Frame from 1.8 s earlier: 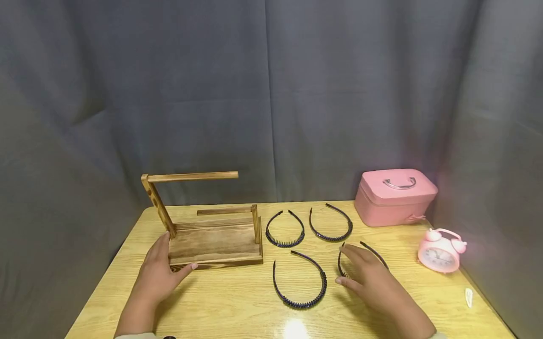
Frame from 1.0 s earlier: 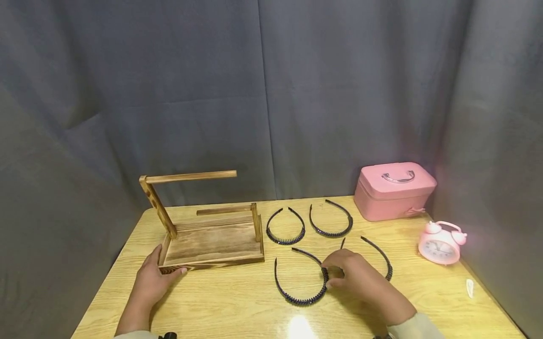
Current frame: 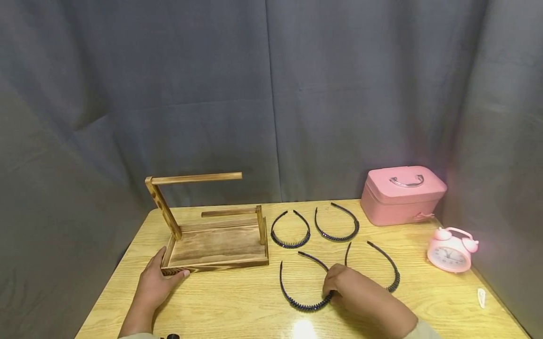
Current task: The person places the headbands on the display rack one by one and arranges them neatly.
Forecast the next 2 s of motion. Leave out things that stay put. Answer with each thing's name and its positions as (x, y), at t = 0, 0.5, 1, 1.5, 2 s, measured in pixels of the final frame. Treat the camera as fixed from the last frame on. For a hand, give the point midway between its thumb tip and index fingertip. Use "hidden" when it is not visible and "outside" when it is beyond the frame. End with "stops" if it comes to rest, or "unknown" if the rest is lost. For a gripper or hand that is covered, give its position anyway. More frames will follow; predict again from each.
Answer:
dark toothed headband: (308, 308) (303, 294) (305, 237) (306, 184) (284, 157)
right hand: (325, 294) (315, 290) (315, 244) (312, 197) (285, 166)

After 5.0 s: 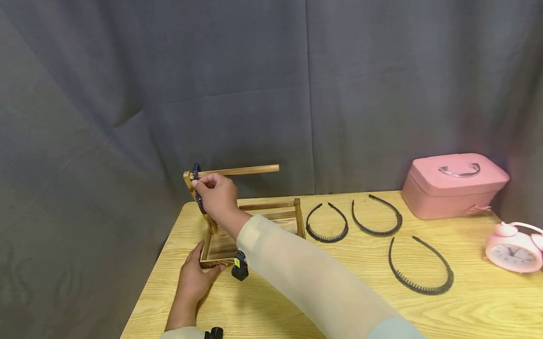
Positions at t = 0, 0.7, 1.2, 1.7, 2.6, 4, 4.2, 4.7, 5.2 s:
dark toothed headband: (427, 290) (427, 290) (427, 290) (427, 290) (427, 290) (378, 241) (370, 213) (324, 156) (294, 150)
right hand: (201, 183) (202, 182) (223, 190) (260, 223) (425, 271) (386, 250) (373, 226) (324, 170) (293, 159)

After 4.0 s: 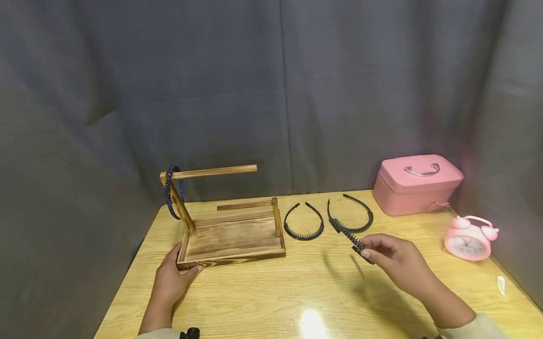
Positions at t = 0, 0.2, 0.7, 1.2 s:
dark toothed headband: (349, 235) (341, 209) (297, 157) (269, 151)
right hand: (356, 244) (344, 222) (299, 170) (270, 160)

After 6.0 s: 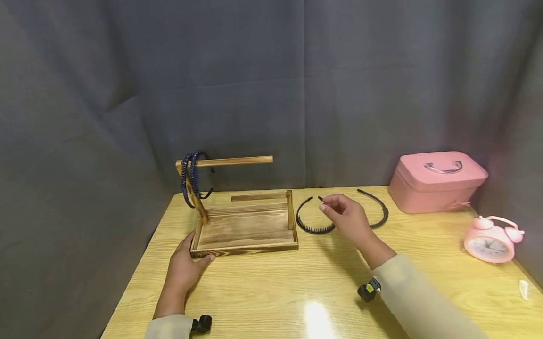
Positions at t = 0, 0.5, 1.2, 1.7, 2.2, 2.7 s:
dark toothed headband: (316, 231) (318, 232) (318, 228) (325, 189) (320, 160) (289, 147)
right hand: (318, 203) (324, 224) (323, 224) (325, 192) (319, 166) (291, 154)

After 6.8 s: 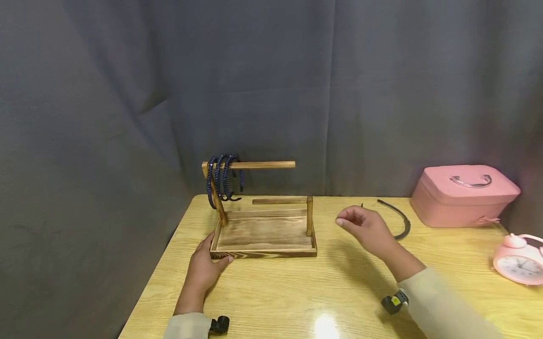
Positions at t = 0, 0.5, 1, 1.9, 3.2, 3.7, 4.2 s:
dark toothed headband: (402, 234) (402, 234) (391, 236) (378, 200) (344, 144) (304, 139) (260, 151)
right hand: (334, 217) (403, 224) (396, 227) (370, 211) (338, 152) (302, 147) (263, 157)

